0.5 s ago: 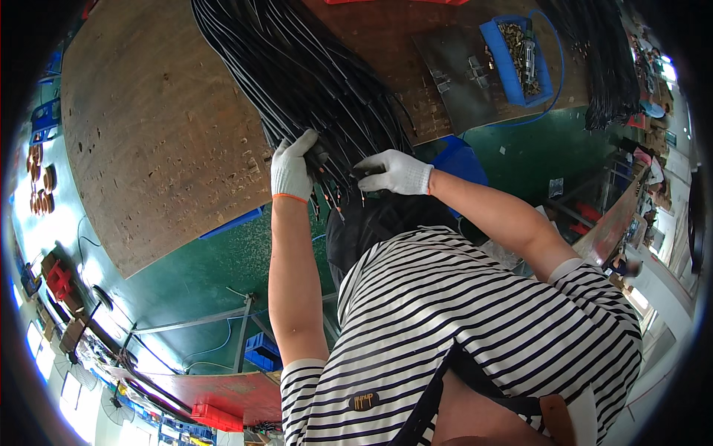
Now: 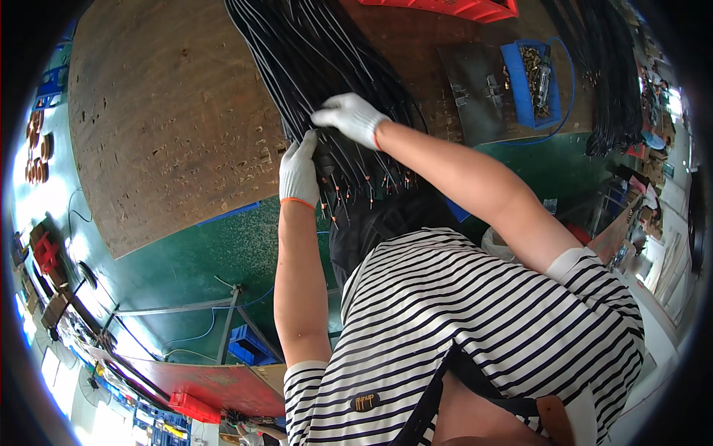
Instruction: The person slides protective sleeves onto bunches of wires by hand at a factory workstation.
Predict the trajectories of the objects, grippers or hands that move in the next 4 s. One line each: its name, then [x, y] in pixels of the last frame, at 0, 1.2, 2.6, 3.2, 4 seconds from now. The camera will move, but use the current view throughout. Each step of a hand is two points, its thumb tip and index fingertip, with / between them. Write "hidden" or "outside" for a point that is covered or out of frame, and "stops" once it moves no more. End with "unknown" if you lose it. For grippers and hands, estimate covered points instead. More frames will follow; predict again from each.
black protective sleeve: [323, 113] [373, 159] [289, 97] hidden hidden
left hand: [310, 131]/[319, 136] [312, 133]/[317, 134] [286, 137]/[299, 142] [304, 143]/[304, 152] [296, 143]/[307, 151]
right hand: [314, 120]/[317, 118] [370, 172]/[365, 161] [286, 105]/[294, 93] outside outside

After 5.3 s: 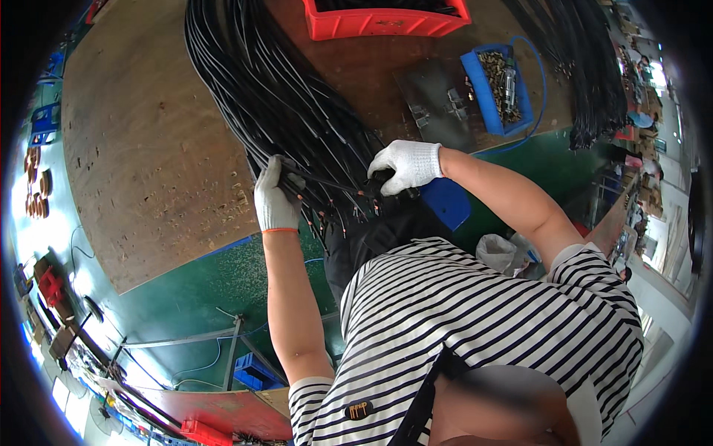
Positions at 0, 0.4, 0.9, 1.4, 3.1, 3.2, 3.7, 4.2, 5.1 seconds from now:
black cable with copper ends: [317, 181] [319, 178] [321, 174] [324, 171] [299, 178] [293, 181] hidden hidden hidden
handful of black protective sleeves: [381, 178] [391, 188] [390, 191] [388, 185] [334, 178] [309, 167] [276, 140] [295, 155] [371, 186]
left hand: [271, 157]/[281, 158] [274, 154]/[283, 153] [277, 148]/[286, 156] [282, 145]/[289, 151] [295, 155]/[296, 155] [288, 162]/[293, 164] [261, 176]/[278, 175] [279, 169]/[285, 162] [288, 157]/[292, 154]
right hand: [386, 193]/[372, 176] [395, 204]/[379, 185] [388, 210]/[378, 190] [384, 200]/[382, 192] [330, 201]/[334, 198] [304, 188]/[308, 182] [248, 143]/[256, 139] [284, 156]/[281, 149] [368, 203]/[359, 185]

